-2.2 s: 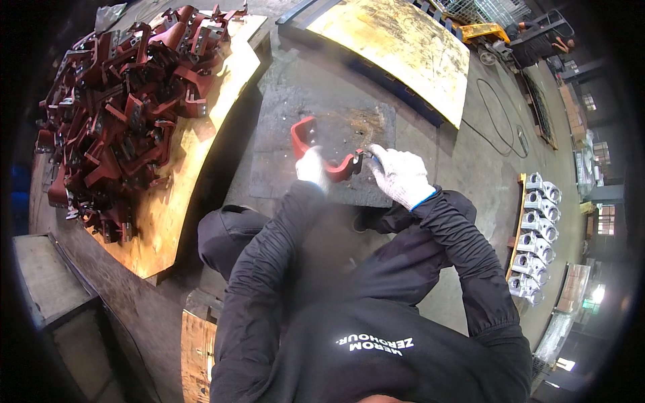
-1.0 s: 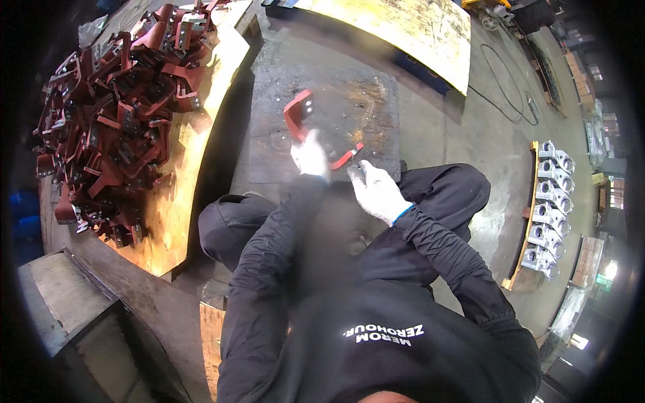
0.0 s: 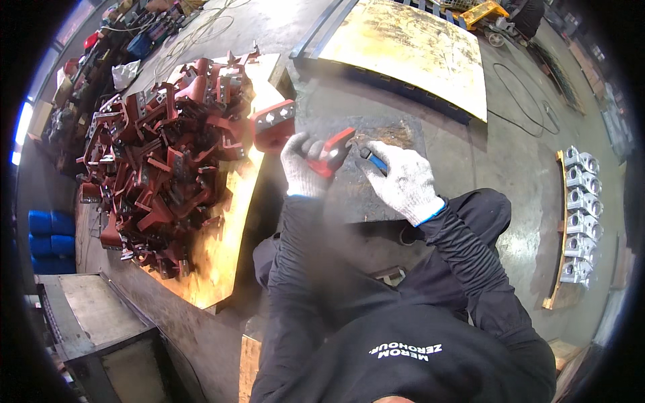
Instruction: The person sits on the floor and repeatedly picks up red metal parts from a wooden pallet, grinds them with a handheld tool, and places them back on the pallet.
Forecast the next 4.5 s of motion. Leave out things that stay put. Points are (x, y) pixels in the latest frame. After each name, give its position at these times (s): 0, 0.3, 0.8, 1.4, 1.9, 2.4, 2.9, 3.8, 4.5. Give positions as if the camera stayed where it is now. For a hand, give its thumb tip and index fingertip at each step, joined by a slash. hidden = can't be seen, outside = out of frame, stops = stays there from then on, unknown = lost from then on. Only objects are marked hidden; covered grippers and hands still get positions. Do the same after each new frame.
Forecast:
red metal bracket: (287, 143) (287, 145) (289, 146) (293, 152) (299, 152) (319, 146) (324, 148) (332, 148) (337, 151)
blue-handled deburring tool: (376, 161) (374, 159) (373, 161) (368, 166) (377, 175) (414, 146) (380, 155) (399, 156) (395, 152)
left hand: (302, 134)/(301, 147) (303, 134)/(300, 150) (310, 131)/(302, 147) (309, 135)/(304, 152) (314, 138)/(314, 144) (316, 139)/(331, 134) (324, 138)/(335, 134) (328, 139)/(335, 133) (333, 144)/(346, 138)
right hand: (365, 166)/(372, 151) (363, 163)/(371, 147) (362, 163)/(368, 146) (359, 170)/(365, 157) (370, 180)/(375, 168) (395, 146)/(398, 138) (359, 151)/(358, 143) (381, 143)/(382, 142) (374, 149)/(378, 141)

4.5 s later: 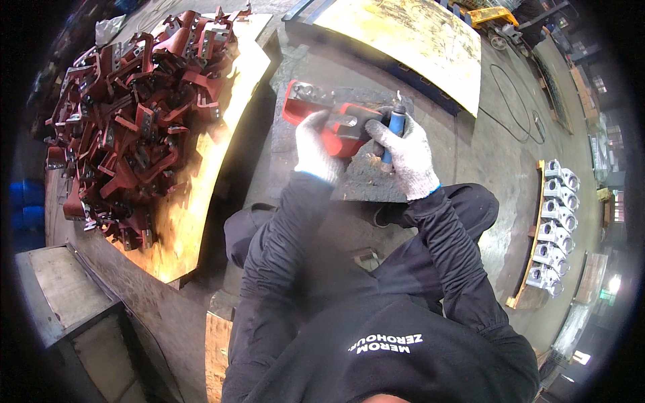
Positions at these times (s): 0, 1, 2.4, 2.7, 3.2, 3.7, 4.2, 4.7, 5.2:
red metal bracket: (328, 121) (327, 106) (371, 198) (371, 198) (369, 201) (372, 203) (363, 204) (343, 183) (354, 179)
blue-handled deburring tool: (394, 131) (427, 139) (382, 164) (385, 163) (382, 170) (376, 179) (375, 188) (377, 166) (366, 165)
left hand: (324, 113)/(337, 108) (347, 113)/(340, 105) (356, 173)/(369, 181) (357, 174)/(368, 182) (354, 179)/(364, 186) (362, 183)/(362, 198) (363, 184)/(360, 190) (329, 160)/(358, 164) (343, 151)/(373, 157)
right hand: (372, 125)/(375, 117) (433, 100)/(410, 107) (380, 167)/(384, 161) (381, 166)/(389, 159) (379, 169)/(391, 169) (370, 183)/(372, 184) (368, 169)/(369, 174) (371, 166)/(376, 168) (364, 167)/(367, 165)

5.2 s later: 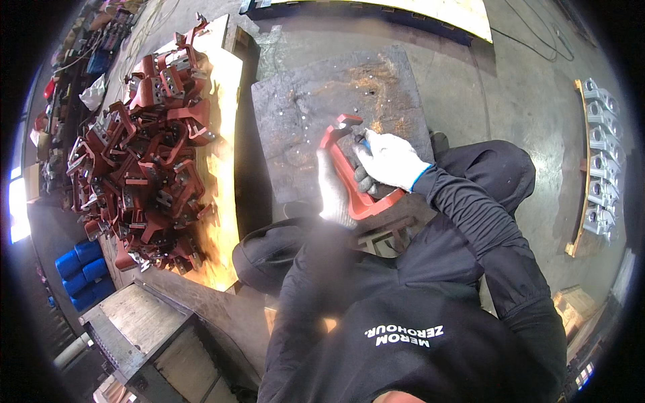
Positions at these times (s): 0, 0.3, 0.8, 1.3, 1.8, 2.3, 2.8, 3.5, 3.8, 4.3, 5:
red metal bracket: (345, 173) (346, 173) (347, 174) (364, 184) (358, 173) (350, 187) (368, 235) (343, 353) hidden hidden hidden
blue-handled deburring tool: (365, 144) (365, 143) (366, 145) (367, 152) (363, 149) (377, 128) (395, 127) (390, 116) (386, 120) (381, 126) (378, 139)
left hand: (322, 147)/(362, 140) (322, 144)/(362, 140) (324, 146)/(361, 140) (339, 152)/(362, 150) (332, 157)/(349, 143) (313, 154)/(344, 173) (297, 222)/(329, 201) (331, 346)/(328, 354) outside (257, 286)/(249, 287) (193, 176)/(185, 182)
right hand: (361, 148)/(368, 142) (363, 148)/(367, 143) (362, 149)/(368, 148) (359, 161)/(373, 159) (354, 158)/(363, 155) (367, 134)/(362, 129) (362, 101)/(367, 113) (358, 105)/(360, 92) (358, 103)/(363, 103) (371, 127)/(381, 127) (367, 145)/(376, 137)

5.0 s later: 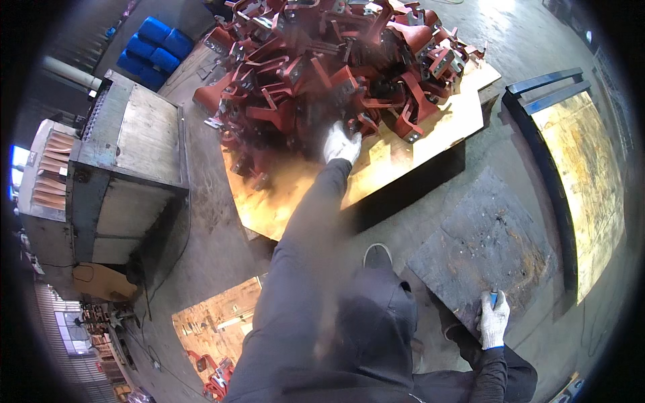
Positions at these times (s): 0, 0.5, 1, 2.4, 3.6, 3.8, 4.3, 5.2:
blue-handled deburring tool: (493, 299) (494, 303) (499, 305) (502, 303) (506, 306) (505, 312) (503, 307) (491, 297)
red metal bracket: (348, 129) (334, 130) (393, 195) (468, 298) (470, 304) (469, 306) (475, 305) (468, 301)
left hand: (358, 135)/(344, 128) (320, 124)/(323, 114) (396, 188)/(395, 184) (480, 295)/(481, 296) (480, 295)/(467, 300) (485, 293)/(474, 303) (486, 289)/(479, 301) (481, 286)/(468, 299)
right hand: (487, 295)/(492, 295) (487, 299)/(497, 293) (489, 305)/(494, 286) (502, 307)/(505, 300) (488, 315)/(495, 311) (495, 313)/(497, 306) (498, 308)/(506, 306) (481, 301)/(480, 304)

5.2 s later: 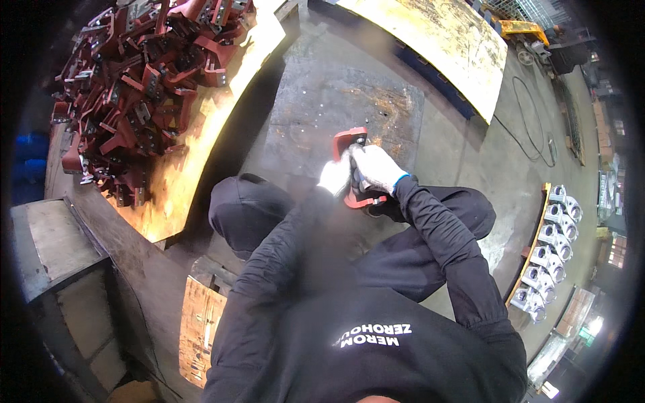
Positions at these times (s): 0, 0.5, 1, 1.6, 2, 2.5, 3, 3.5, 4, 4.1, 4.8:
blue-handled deburring tool: (363, 151) (374, 158) (374, 152) (366, 162) (368, 155) (360, 151) (370, 143) (350, 154) (365, 153) (360, 153) (401, 122)
red metal bracket: (351, 169) (354, 167) (350, 162) (344, 165) (348, 171) (332, 161) (341, 158) (332, 163) (339, 158) (340, 155) (332, 104)
left hand: (349, 149)/(351, 168) (352, 148)/(358, 163) (345, 144)/(354, 148) (341, 147)/(354, 158) (344, 148)/(351, 161) (326, 143)/(338, 149) (332, 142)/(345, 146) (323, 147)/(338, 153) (331, 142)/(345, 147) (335, 140)/(349, 142) (330, 83)/(333, 84)
right hand: (353, 158)/(360, 164) (365, 154)/(362, 165) (372, 156)/(383, 152) (359, 160)/(370, 166) (359, 158)/(368, 168) (357, 158)/(367, 155) (371, 148)/(378, 145) (341, 171)/(345, 160) (358, 158)/(363, 155) (360, 164)/(362, 156) (390, 126)/(391, 103)

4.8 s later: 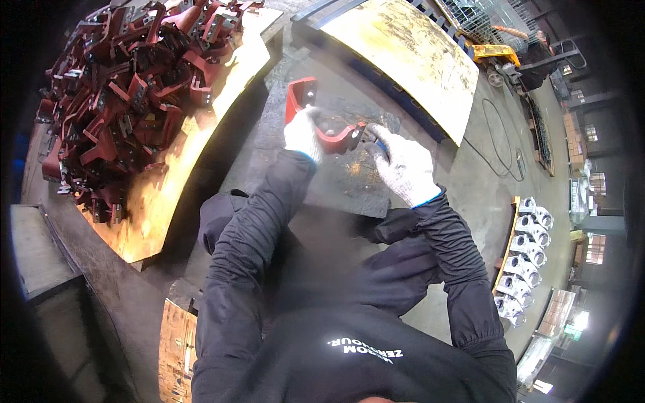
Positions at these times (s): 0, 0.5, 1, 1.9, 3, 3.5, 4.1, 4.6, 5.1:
blue-handled deburring tool: (381, 147) (381, 137) (377, 135) (352, 155) (354, 136) (350, 134) (343, 135) (345, 151) (395, 151)
red metal bracket: (314, 129) (309, 123) (306, 126) (289, 114) (264, 101) (262, 102) (262, 107) (268, 112) (294, 112)
left hand: (314, 108)/(316, 110) (306, 104)/(310, 106) (306, 106)/(308, 106) (299, 104)/(291, 104) (283, 88)/(271, 102) (281, 87)/(270, 102) (283, 93)/(274, 110) (286, 98)/(283, 105) (314, 112)/(306, 113)
right hand: (372, 151)/(372, 129) (371, 137)/(374, 118) (369, 135)/(373, 116) (342, 158)/(349, 147) (343, 136)/(348, 117) (341, 133)/(344, 117) (335, 138)/(340, 121) (337, 156)/(345, 134) (394, 145)/(393, 137)

